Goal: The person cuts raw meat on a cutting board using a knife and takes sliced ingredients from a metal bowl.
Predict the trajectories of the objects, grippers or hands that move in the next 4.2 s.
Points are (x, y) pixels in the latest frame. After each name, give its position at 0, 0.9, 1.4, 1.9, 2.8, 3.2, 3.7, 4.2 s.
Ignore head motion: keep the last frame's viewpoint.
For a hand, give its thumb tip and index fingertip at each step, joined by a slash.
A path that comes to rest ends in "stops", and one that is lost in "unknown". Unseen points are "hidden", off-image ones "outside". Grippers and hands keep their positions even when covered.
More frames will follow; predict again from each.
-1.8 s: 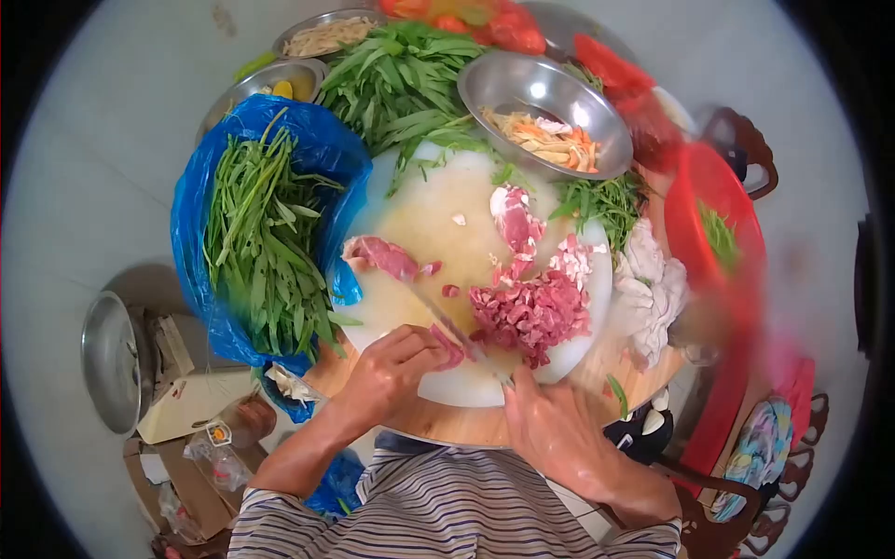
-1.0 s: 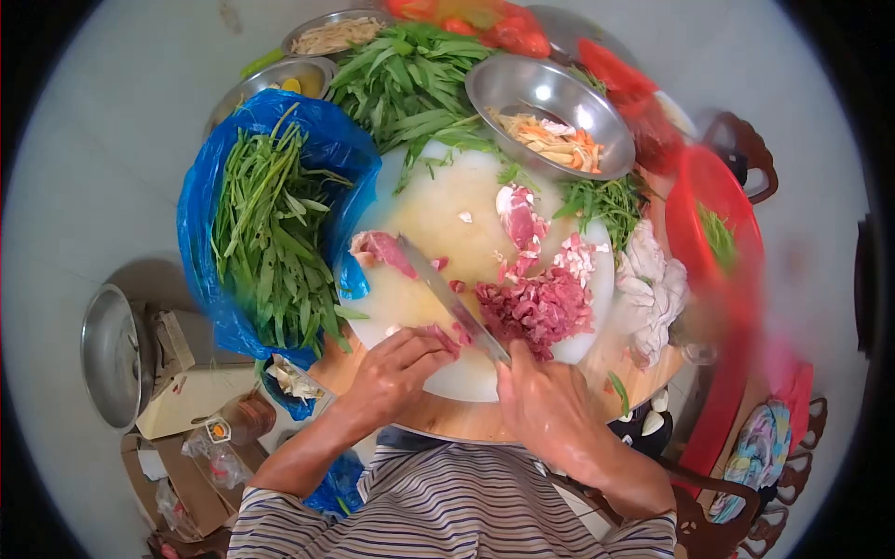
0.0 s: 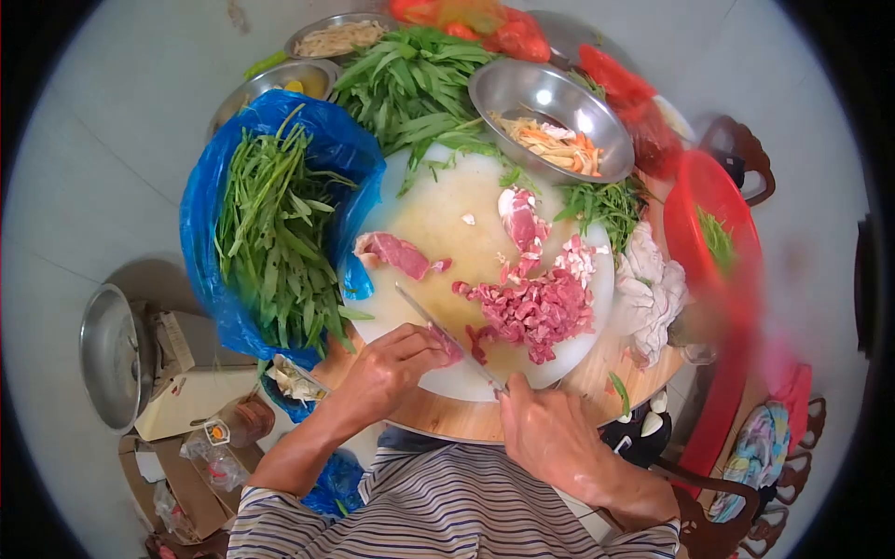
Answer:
steel cleaver: (447, 337) (449, 323) (435, 320) (539, 284) (543, 287) (511, 328) (483, 336) (462, 333)
small piece of raw meat: (443, 345) (436, 349) (439, 343) (434, 348) (466, 338) (460, 338) (450, 338) (451, 343)
left hand: (418, 369)/(444, 356) (405, 351)/(421, 347) (423, 369)/(441, 355) (424, 354)/(423, 324) (434, 365)/(426, 341) (449, 345)/(446, 323) (453, 373)/(458, 354) (442, 396)/(462, 370)
right hand: (509, 402)/(522, 398) (502, 389)/(518, 384) (494, 378)/(506, 377) (570, 360)/(578, 365) (578, 356)/(590, 358) (550, 387)/(565, 387) (531, 396)/(548, 394) (517, 390)/(534, 390)

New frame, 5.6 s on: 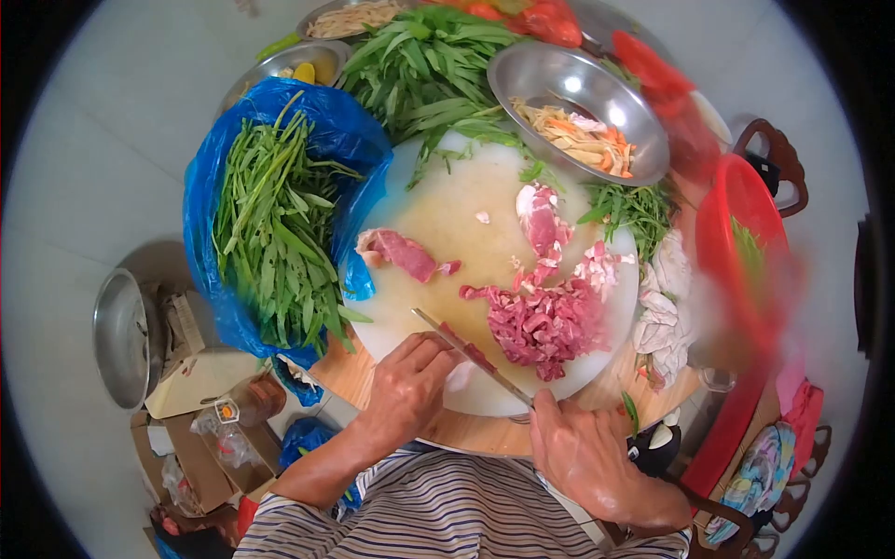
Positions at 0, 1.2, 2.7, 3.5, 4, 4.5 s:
steel cleaver: (473, 356) (474, 358) (476, 371) (414, 310) (458, 327) (453, 347)
left hand: (438, 375)/(462, 352) (439, 384)/(462, 362) (443, 394)/(463, 368) (441, 398)/(464, 375) (446, 404)/(468, 379) (436, 397)/(460, 379)
right hand: (542, 424)/(549, 415) (553, 420)/(553, 402) (549, 440)/(553, 425) (485, 366)/(491, 354) (518, 390)/(532, 387) (509, 415)/(523, 414)

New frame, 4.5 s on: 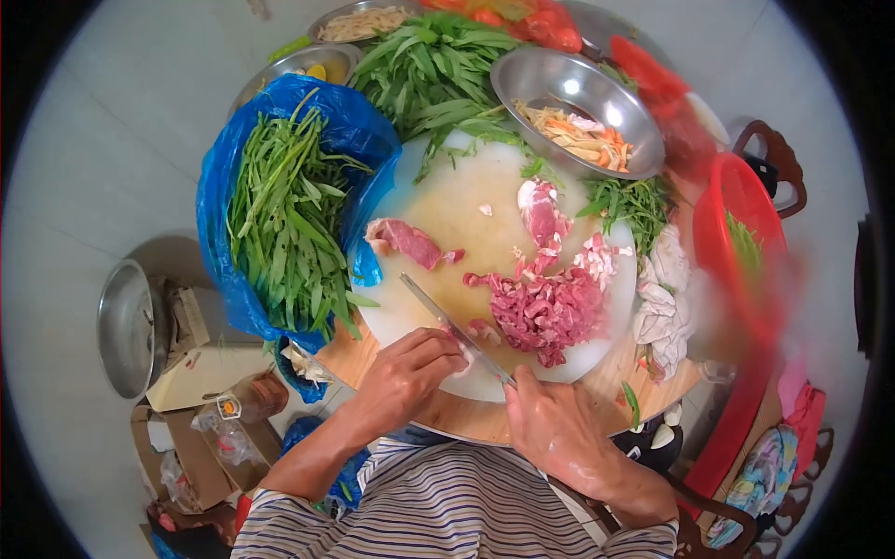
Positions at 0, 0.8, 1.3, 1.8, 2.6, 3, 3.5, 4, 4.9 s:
steel cleaver: (457, 330) (421, 306) (443, 298) (463, 351) (445, 334) (454, 308) (438, 327) (487, 363) (476, 367)
right hand: (512, 396)/(525, 396) (486, 378)/(492, 357) (491, 359)/(506, 352) (526, 423)/(534, 408) (511, 408)/(519, 390) (509, 380)/(524, 376) (508, 398)/(512, 382) (544, 429)/(551, 409) (538, 436)/(546, 418)

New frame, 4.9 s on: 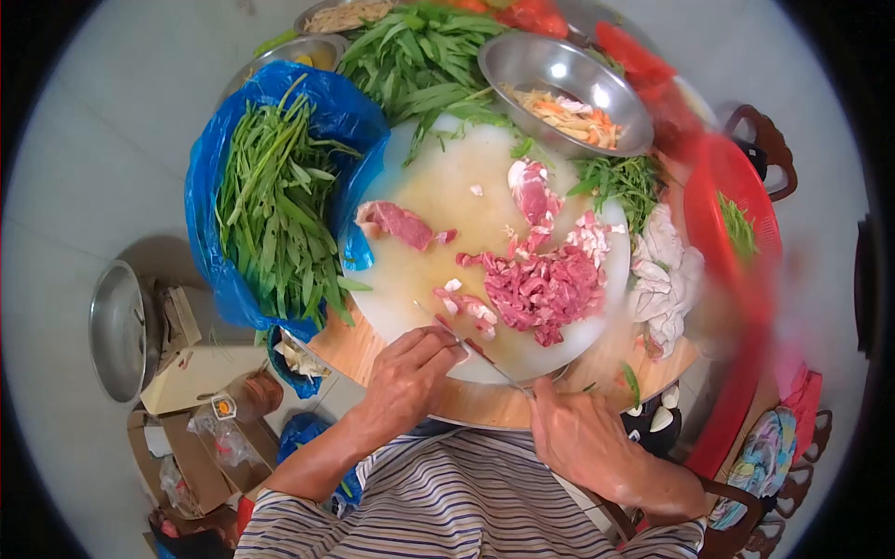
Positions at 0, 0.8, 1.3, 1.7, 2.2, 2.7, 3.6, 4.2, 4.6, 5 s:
steel cleaver: (473, 348) (439, 319) (452, 321) (441, 326) (433, 317) (458, 340) (451, 345) (460, 351) (433, 325) (463, 352)
right hand: (540, 417)/(547, 397) (504, 374)/(516, 359) (514, 388)/(530, 387) (506, 392)/(518, 385) (508, 385)/(512, 368) (526, 416)/(532, 393) (518, 413)/(528, 399) (533, 417)/(539, 399) (508, 394)/(513, 381) (535, 418)/(537, 402)

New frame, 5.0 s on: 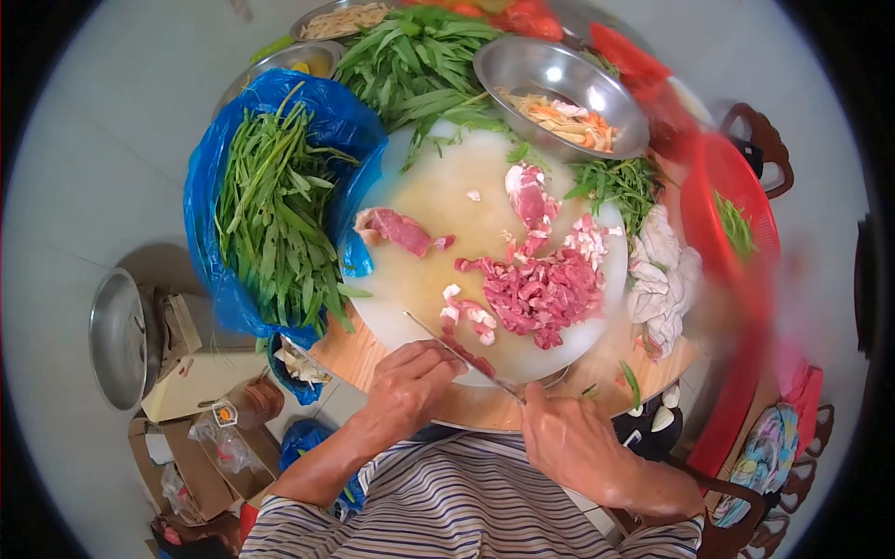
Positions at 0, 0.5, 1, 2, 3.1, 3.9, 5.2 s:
steel cleaver: (463, 356) (455, 280) (484, 298) (452, 334) (449, 342) (446, 342) (486, 369)
left hand: (438, 385)/(458, 366) (434, 382)/(446, 373) (452, 384)/(476, 367) (454, 379)/(469, 364) (437, 384)/(452, 360) (437, 372)/(449, 357) (414, 318)/(419, 287)
right hand: (535, 420)/(537, 404) (507, 355)/(523, 355) (532, 377)/(550, 378) (519, 396)/(530, 384) (517, 407)/(528, 399) (511, 407)/(519, 386) (556, 422)/(573, 400)

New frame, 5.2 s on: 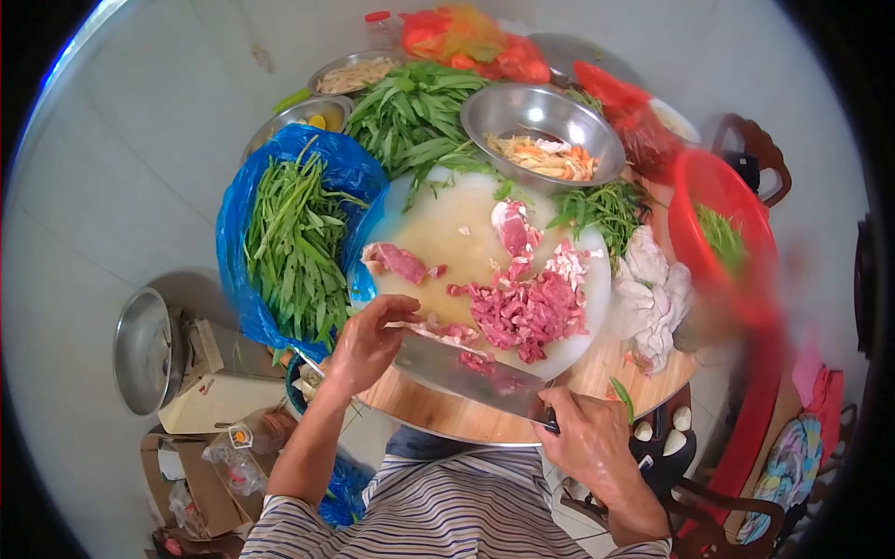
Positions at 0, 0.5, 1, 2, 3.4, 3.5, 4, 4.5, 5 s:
steel cleaver: (468, 376) (474, 386) (494, 415) (615, 337) (536, 334) (510, 338) (473, 327) (514, 308) (523, 313)
raw meat chunk with white fat cap: (512, 229) (512, 229) (512, 229) (525, 226) (431, 331) (426, 339) (428, 332) (429, 327) (429, 338)
left hand: (408, 334)/(413, 307) (457, 360)/(471, 329) (460, 362)/(474, 334) (536, 231)/(543, 219) (418, 344)/(409, 315) (411, 354)/(400, 325) (422, 361)/(432, 340) (437, 350)/(441, 331) (449, 385)/(473, 365)
right hand: (536, 427)/(550, 403) (538, 409)/(539, 398) (567, 452)/(573, 426) (621, 403)/(633, 404) (566, 402)/(570, 404) (553, 402)/(558, 402) (522, 378)/(532, 372) (545, 369)/(555, 376) (555, 374)/(562, 379)

